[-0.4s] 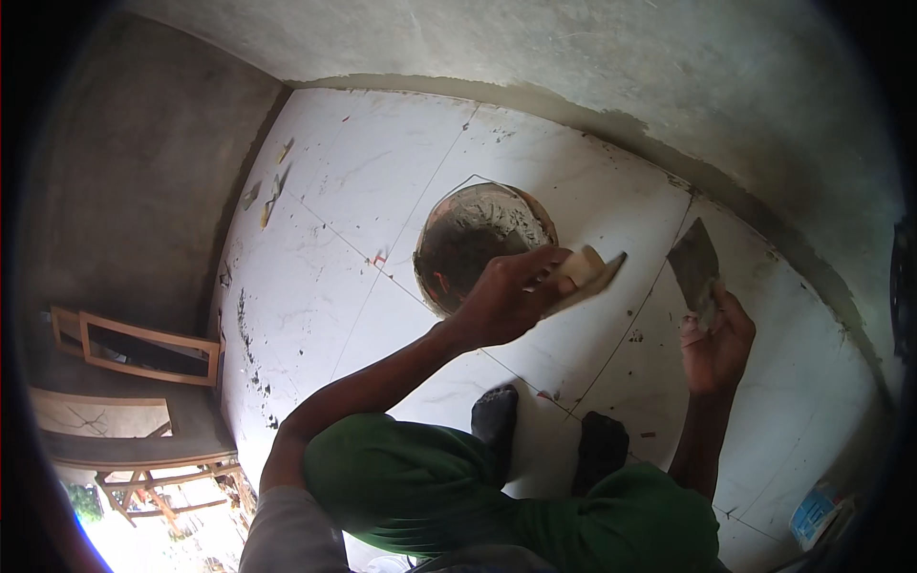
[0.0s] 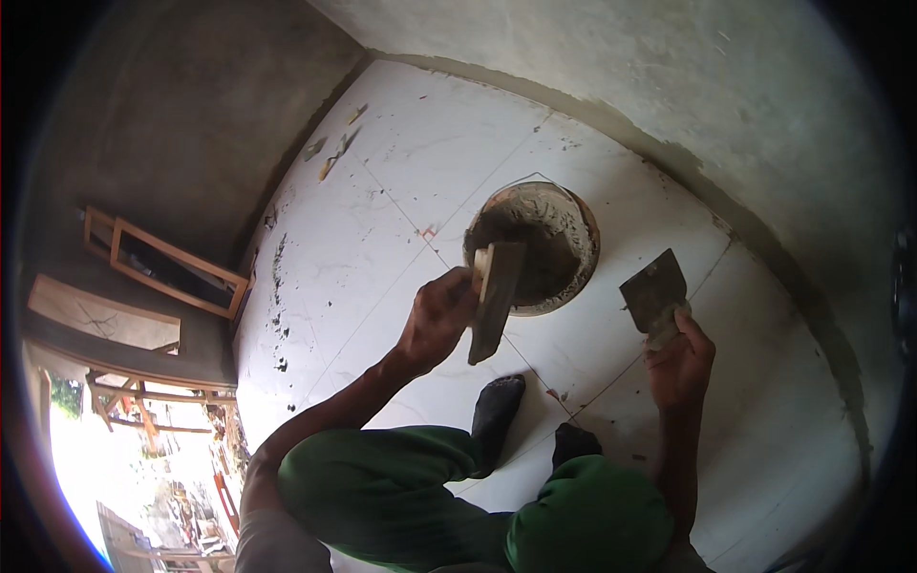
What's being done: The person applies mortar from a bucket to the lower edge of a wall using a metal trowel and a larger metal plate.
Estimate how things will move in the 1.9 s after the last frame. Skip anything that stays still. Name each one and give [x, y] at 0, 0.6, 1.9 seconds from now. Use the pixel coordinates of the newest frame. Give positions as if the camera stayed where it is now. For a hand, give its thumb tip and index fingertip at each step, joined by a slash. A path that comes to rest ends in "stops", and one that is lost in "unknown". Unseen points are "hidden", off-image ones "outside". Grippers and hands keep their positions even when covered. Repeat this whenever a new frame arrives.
rectangular trowel with wooden handle: [496, 298] [371, 261] [471, 181]
wide metal scraper plate: [656, 297] [614, 238] [547, 142]
left hand: [480, 289]/[486, 283] [357, 254]/[374, 252] [453, 171]/[457, 174]
right hand: [686, 311]/[678, 297] [648, 244]/[637, 231] [558, 134]/[567, 140]

